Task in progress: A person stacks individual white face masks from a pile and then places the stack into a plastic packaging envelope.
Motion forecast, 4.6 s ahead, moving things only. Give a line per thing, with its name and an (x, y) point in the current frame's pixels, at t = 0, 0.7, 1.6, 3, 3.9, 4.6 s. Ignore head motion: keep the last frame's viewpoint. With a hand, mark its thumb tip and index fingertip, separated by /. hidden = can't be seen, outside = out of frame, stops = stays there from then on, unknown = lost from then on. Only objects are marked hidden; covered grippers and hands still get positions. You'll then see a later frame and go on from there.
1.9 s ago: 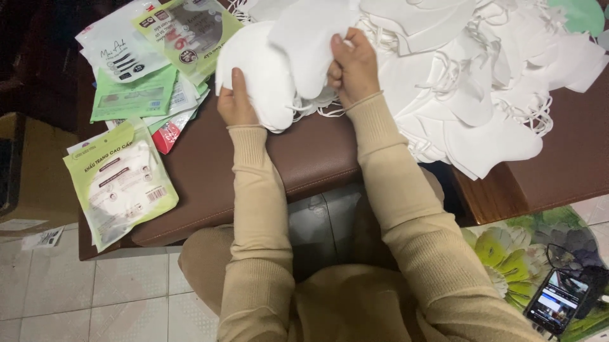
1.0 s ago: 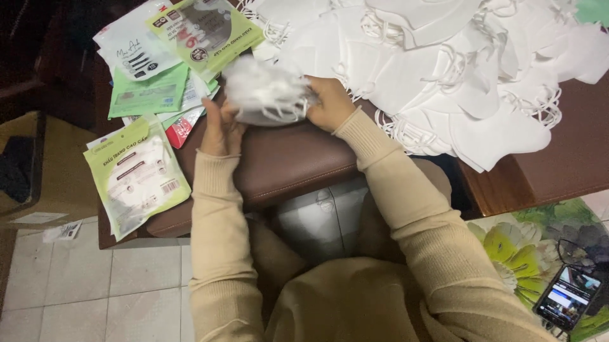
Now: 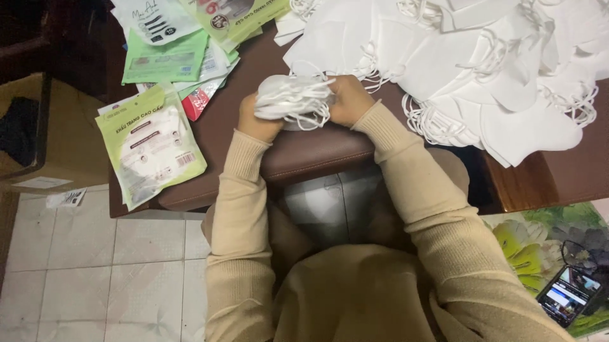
stack of white face masks: (293, 100) (262, 75) (266, 78) (264, 82) (266, 80) (262, 77)
left hand: (293, 109)/(283, 92) (251, 78)/(257, 64) (254, 83)/(257, 65) (252, 85)/(251, 66) (252, 85)/(256, 65) (250, 81)/(258, 65)
right hand: (304, 111)/(306, 96) (309, 87)/(305, 73) (313, 82)/(311, 64) (312, 86)/(312, 66) (313, 80)/(318, 40) (306, 91)/(306, 60)

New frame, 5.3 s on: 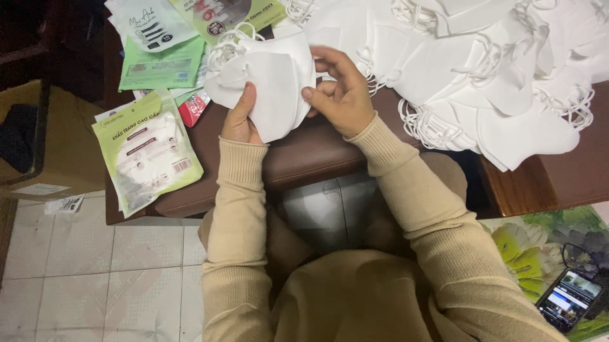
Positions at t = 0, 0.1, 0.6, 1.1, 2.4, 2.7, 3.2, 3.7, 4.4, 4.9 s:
stack of white face masks: (263, 82) (262, 82) (263, 81) (263, 81) (265, 84) (260, 81) (279, 94) (299, 46) (376, 14) (352, 26)
light green plastic mask envelope: (233, 15) (233, 15) (233, 15) (233, 15) (233, 15) (233, 15) (233, 15) (233, 15) (258, 29) (281, 89)
left hand: (251, 86)/(258, 68) (251, 87)/(257, 70) (251, 86)/(256, 71) (251, 86)/(258, 69) (256, 87)/(255, 71) (260, 87)/(241, 63) (300, 109)/(282, 88) (277, 67)/(271, 74) (247, 72)/(251, 49) (324, 120)/(298, 106)
right hand: (304, 90)/(312, 50) (304, 90)/(308, 53) (301, 96)/(302, 73) (299, 98)/(310, 47) (293, 106)/(301, 76) (307, 86)/(332, 29) (302, 117)/(306, 77) (317, 60)/(322, 49) (376, 20)/(388, 11) (358, 30)/(364, 23)

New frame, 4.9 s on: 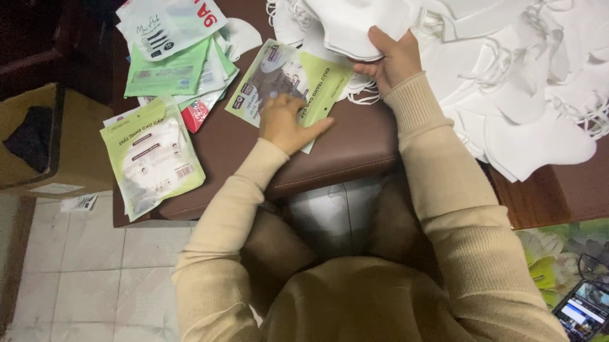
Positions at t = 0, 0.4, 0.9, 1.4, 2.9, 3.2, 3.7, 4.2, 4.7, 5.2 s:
stack of white face masks: (362, 25) (359, 26) (344, 31) (344, 42) (331, 85) (322, 77) (295, 92) (269, 104) (267, 102) (291, 119)
light green plastic mask envelope: (288, 90) (290, 91) (289, 89) (277, 87) (256, 87) (255, 83) (268, 83) (262, 97) (263, 87) (291, 107)
left hand: (332, 120)/(306, 105) (298, 100)/(304, 111) (322, 110)/(307, 105) (297, 93)/(285, 109) (271, 89)/(277, 72) (270, 81)/(270, 65) (299, 94)/(294, 78) (311, 108)/(311, 92) (304, 101)/(304, 78) (312, 95)/(293, 70)
right hand: (368, 29)/(375, 21) (371, 29)/(371, 23) (361, 39)/(356, 26) (371, 38)/(367, 19) (353, 76)/(344, 54) (351, 69)/(341, 46) (309, 87)/(316, 72) (305, 103)/(302, 101) (308, 103)/(296, 96) (309, 114)/(304, 109)

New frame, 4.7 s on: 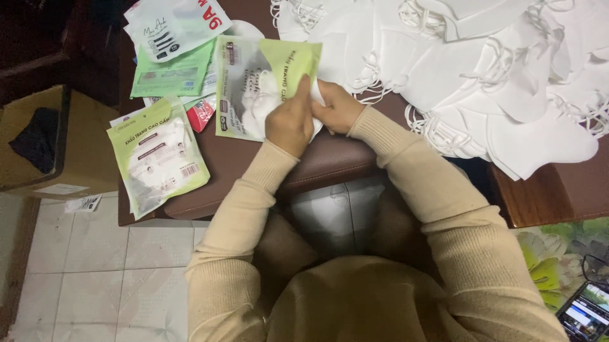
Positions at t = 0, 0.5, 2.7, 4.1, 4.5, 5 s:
stack of white face masks: (269, 103) (292, 119) (160, 144) stops
light green plastic mask envelope: (265, 87) (292, 106) (157, 141) stops
white face mask: hidden hidden hidden (317, 58) (322, 60) (310, 80)
left hand: (306, 101)/(306, 79) (313, 95)/(295, 71) (309, 71)/(316, 36) (324, 105)/(318, 99) (305, 87)/(301, 78) (298, 72)/(272, 53)
right hand: (310, 103)/(298, 97) (310, 114)/(306, 110) (314, 60)/(313, 18) (296, 93)/(286, 82) (327, 47)/(337, 12) (324, 63)/(329, 57)

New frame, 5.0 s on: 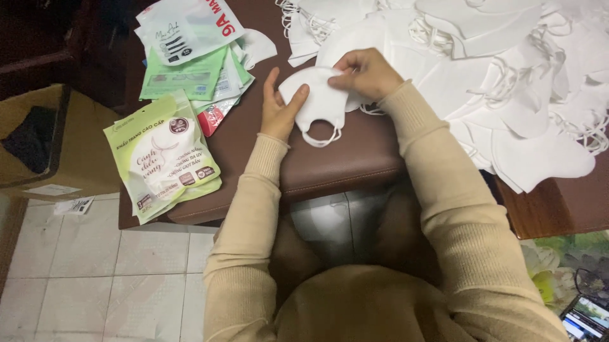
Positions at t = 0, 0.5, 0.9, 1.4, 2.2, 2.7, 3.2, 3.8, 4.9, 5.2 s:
white face mask: (315, 98) (309, 103) (304, 105) (310, 101) hidden hidden hidden hidden hidden hidden
white face mask: (350, 46) (350, 46) (349, 67) (347, 68) (303, 99) (305, 102) hidden hidden hidden hidden
white face mask: hidden hidden hidden hidden (349, 47) (347, 59) (309, 91) (308, 100) hidden hidden
white face mask: hidden hidden hidden hidden hidden hidden (360, 46) (356, 57) (310, 94) (309, 95)
left hand: (303, 89)/(277, 69) (287, 103)/(300, 90) (284, 102)/(269, 72) (286, 102)/(290, 71) (282, 92)/(269, 69) (281, 98)/(292, 90) (276, 82)/(286, 80) (286, 96)/(293, 87) stops
right hand: (329, 81)/(333, 75) (367, 62)/(379, 39) (384, 55)/(387, 38) (364, 67)/(380, 37) (326, 78)/(337, 83) (370, 55)/(372, 54) (329, 82)/(337, 82) (378, 48)/(384, 48) (361, 70)/(384, 44) (372, 66)/(377, 56)

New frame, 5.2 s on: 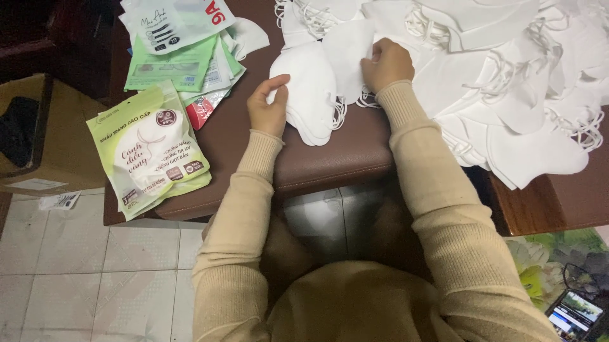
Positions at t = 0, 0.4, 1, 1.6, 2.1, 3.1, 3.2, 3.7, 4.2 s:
white face mask: (349, 55) (347, 38) (305, 83) (300, 90) hidden hidden hidden hidden hidden
white face mask: hidden hidden (376, 62) (346, 53) (307, 87) (299, 93) hidden hidden hidden
white face mask: hidden hidden hidden hidden (370, 60) (353, 53) (329, 74) (309, 88) (305, 87)
white face mask: hidden hidden hidden hidden hidden hidden hidden (372, 66) (376, 45)
left hand: (283, 88)/(288, 78) (280, 78)/(287, 75) (282, 85)/(276, 70) (286, 79)/(291, 77) (290, 84)/(287, 78) (289, 85)/(286, 78) (286, 80)/(288, 79) (288, 81)/(287, 75) (285, 81)/(284, 76)
right hand: (370, 59)/(375, 49) (367, 32)/(378, 38) (386, 64)/(411, 44) (375, 29)/(381, 30) (375, 56)/(387, 42) (379, 34)/(385, 28) (356, 48)/(358, 44) (374, 70)/(396, 45) (399, 18)/(406, 17)

